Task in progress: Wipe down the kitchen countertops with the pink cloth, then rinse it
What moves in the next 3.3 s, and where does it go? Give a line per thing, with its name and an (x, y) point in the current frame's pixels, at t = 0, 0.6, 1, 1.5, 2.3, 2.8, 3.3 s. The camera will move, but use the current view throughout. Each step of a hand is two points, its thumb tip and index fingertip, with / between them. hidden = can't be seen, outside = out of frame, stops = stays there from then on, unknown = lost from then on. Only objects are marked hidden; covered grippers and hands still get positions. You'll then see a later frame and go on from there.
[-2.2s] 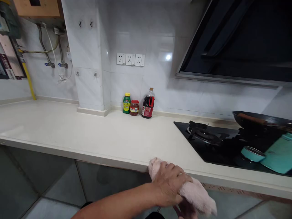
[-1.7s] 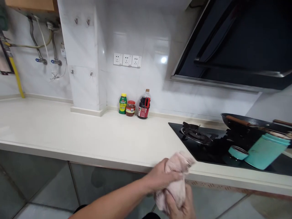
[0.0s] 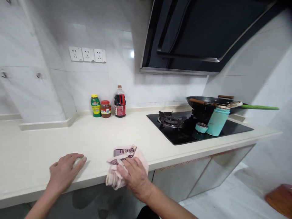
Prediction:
pink cloth with purple print: (125, 165) (180, 151) (183, 151) (121, 167) (137, 166) (163, 154) (119, 155)
right hand: (121, 174)/(117, 169) (182, 161)/(181, 151) (184, 163)/(181, 151) (115, 173)/(116, 165) (141, 173)/(137, 165) (156, 148)/(156, 141) (112, 156)/(113, 145)

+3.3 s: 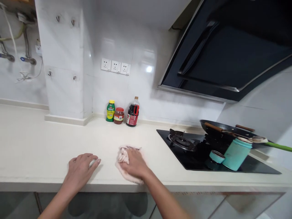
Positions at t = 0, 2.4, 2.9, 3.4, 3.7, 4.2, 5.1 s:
pink cloth with purple print: (129, 164) (138, 136) (94, 152) (130, 152) (149, 152) (95, 169) (184, 186)
left hand: (97, 161)/(98, 160) (68, 163)/(66, 159) (64, 159)/(64, 160) (65, 161)/(64, 161) (65, 159)/(64, 160) (63, 158)/(62, 160) (63, 158)/(63, 159)
right hand: (123, 164)/(125, 153) (134, 131)/(136, 130) (89, 156)/(89, 148) unknown

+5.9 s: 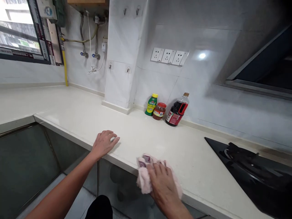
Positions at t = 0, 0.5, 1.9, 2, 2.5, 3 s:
pink cloth with purple print: (155, 175) hidden (173, 134) (159, 129) (124, 125) hidden
left hand: (118, 138)/(117, 138) (114, 133)/(113, 135) (116, 137)/(116, 136) (115, 137)/(115, 136) (111, 133)/(112, 133) (109, 132)/(111, 132)

